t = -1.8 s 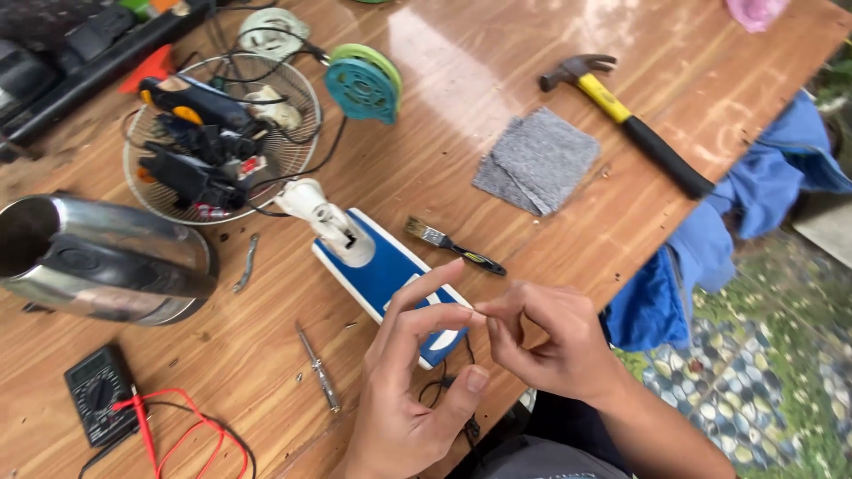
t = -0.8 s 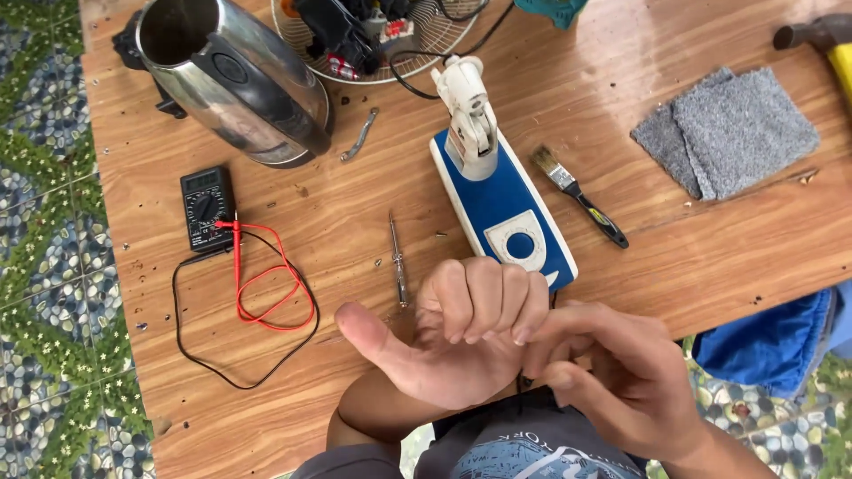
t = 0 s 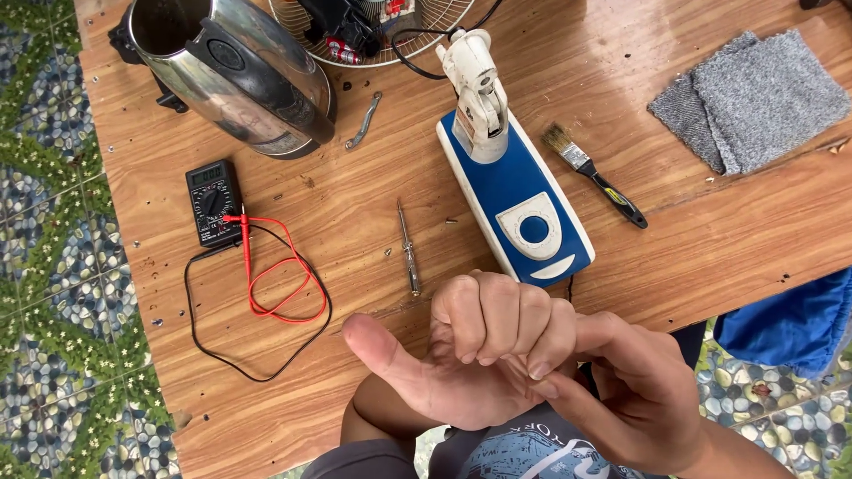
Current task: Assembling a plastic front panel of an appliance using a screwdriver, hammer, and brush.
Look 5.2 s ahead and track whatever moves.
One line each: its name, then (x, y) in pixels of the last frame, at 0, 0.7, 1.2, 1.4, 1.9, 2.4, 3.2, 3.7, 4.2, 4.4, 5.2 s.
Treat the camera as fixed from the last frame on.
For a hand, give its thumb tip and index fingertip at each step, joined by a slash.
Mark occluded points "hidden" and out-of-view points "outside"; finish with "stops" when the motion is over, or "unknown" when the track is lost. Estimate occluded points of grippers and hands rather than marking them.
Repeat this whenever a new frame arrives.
left hand: (341, 335)/(470, 362) (340, 344)/(468, 375) (343, 329)/(469, 364) (342, 323)/(467, 360) (344, 335)/(470, 366) (356, 323)/(475, 351) (435, 304)/(498, 372) (465, 293)/(508, 362) (465, 285)/(507, 356) (463, 290)/(506, 360) (458, 310)/(504, 373)
right hand: (539, 378)/(542, 362) (535, 406)/(541, 385) (521, 394)/(536, 380) (523, 392)/(533, 378) (544, 390)/(545, 378) (538, 373)/(540, 363) (575, 339)/(564, 340) (593, 325)/(580, 355) (588, 323)/(583, 348) (589, 328)/(587, 353) (593, 338)/(574, 363)

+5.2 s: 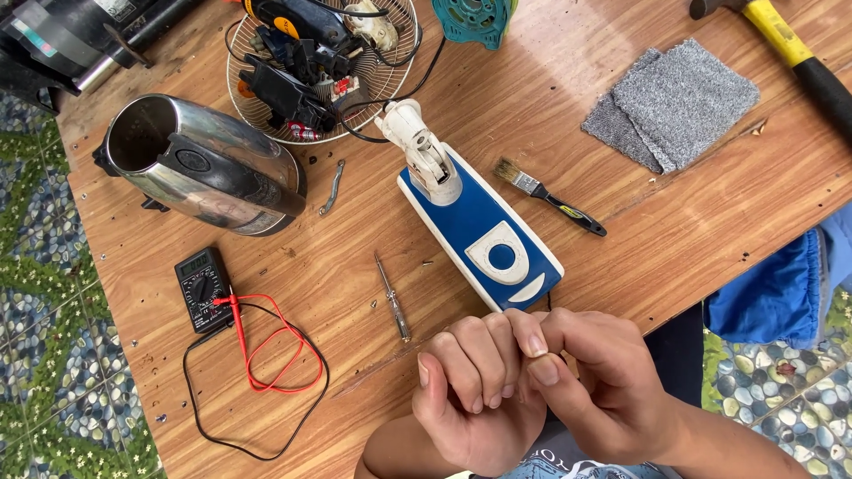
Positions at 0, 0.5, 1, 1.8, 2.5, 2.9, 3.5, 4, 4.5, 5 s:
left hand: (420, 356)/(474, 407) (424, 358)/(478, 406) (431, 372)/(485, 412) (448, 420)/(497, 433) (427, 382)/(487, 417) (429, 382)/(489, 415) (424, 388)/(488, 417) (420, 379)/(487, 414) (417, 382)/(485, 413) (418, 372)/(483, 407)
right hand: (536, 359)/(532, 385) (541, 365)/(538, 379) (541, 363)/(542, 382) (557, 369)/(562, 389) (558, 364)/(556, 383) (552, 361)/(559, 383) (558, 363)/(563, 383) (559, 363)/(561, 380) (556, 368)/(555, 386) (553, 356)/(561, 384)

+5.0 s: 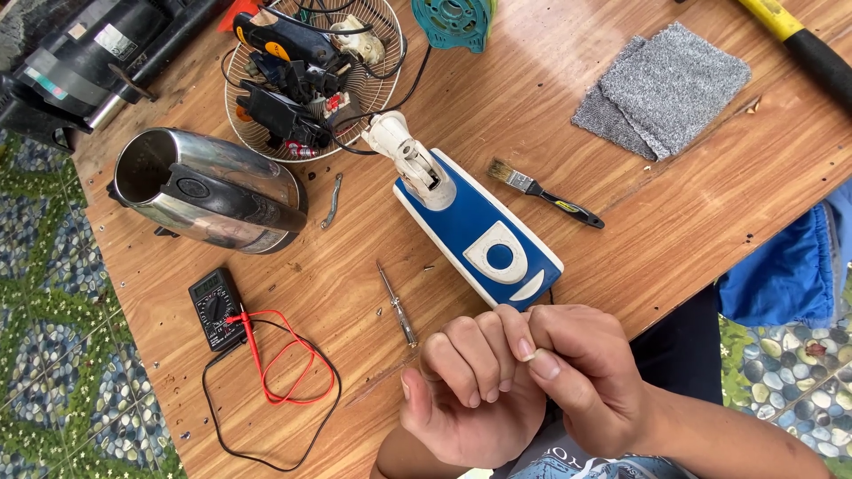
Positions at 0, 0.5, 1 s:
left hand: (406, 375)/(472, 406) (397, 374)/(465, 406) (390, 363)/(460, 399)
right hand: (535, 352)/(549, 379) (530, 366)/(530, 383) (535, 373)/(535, 382)

